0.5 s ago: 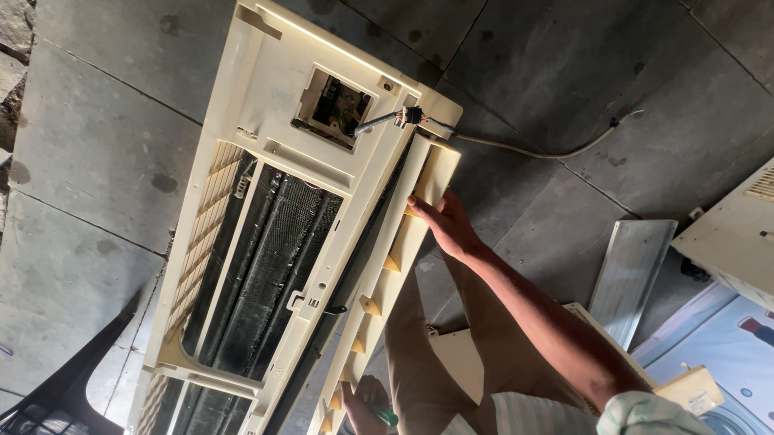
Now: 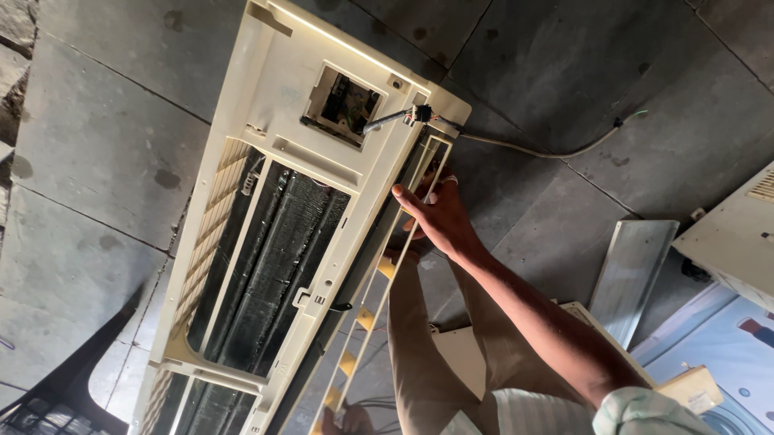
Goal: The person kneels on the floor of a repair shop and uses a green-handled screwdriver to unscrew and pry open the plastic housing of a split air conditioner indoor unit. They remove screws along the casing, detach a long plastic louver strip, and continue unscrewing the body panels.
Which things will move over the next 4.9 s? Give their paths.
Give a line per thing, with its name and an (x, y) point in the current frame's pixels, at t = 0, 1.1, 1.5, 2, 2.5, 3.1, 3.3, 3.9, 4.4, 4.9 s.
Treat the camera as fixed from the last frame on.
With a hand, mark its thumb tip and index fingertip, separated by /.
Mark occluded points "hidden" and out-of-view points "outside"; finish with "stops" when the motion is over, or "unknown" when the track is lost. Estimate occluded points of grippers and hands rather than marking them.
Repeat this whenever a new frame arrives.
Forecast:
long cream plastic louver strip: (376, 296) (371, 292) (372, 296) (370, 296) (350, 313) (369, 291) (357, 308) (337, 341) (309, 412) (323, 389)
green-handled screwdriver: hidden (360, 430) (372, 434) (375, 419) (380, 396) (398, 363) (398, 362) (333, 419) outside outside
left hand: (325, 381)/(344, 370) (312, 389)/(311, 374) (316, 393)/(323, 387) (323, 382)/(324, 380) (329, 375)/(346, 383) (350, 342)/(365, 345) (351, 339)/(359, 334) (302, 414)/(305, 408) (295, 430)/(297, 427) (298, 433)/(300, 428)
right hand: (397, 191)/(420, 189) (431, 180)/(422, 174) (439, 176)/(431, 169) (449, 169)/(433, 162) (452, 148)/(442, 149) (377, 279)/(374, 268) (365, 310)/(362, 303) (372, 287)/(368, 276) (356, 386)/(336, 383) (362, 362)/(345, 360)

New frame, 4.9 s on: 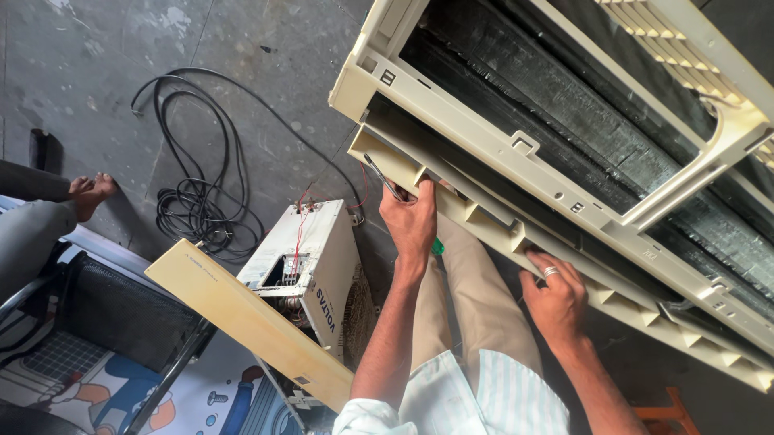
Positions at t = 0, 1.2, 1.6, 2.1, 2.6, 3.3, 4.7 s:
long cream plastic louver strip: (550, 256) (557, 257) (555, 255) (548, 245) (548, 244) (533, 243) (556, 253)
green-handled screwdriver: (408, 208) (418, 200) (420, 197) (425, 208) (466, 245) (470, 260) (582, 321)
left hand: (425, 177)/(420, 174) (437, 168)/(430, 165) (437, 166)/(431, 163) (429, 159)/(420, 151) (489, 209)/(485, 233) (500, 230)/(478, 253) (596, 285)/(584, 312)
right hand: (528, 269)/(533, 252) (519, 266)/(531, 258) (525, 263)/(537, 250) (543, 265)/(548, 254) (565, 269)/(576, 262) (576, 328)/(591, 326) (637, 284)/(629, 297)

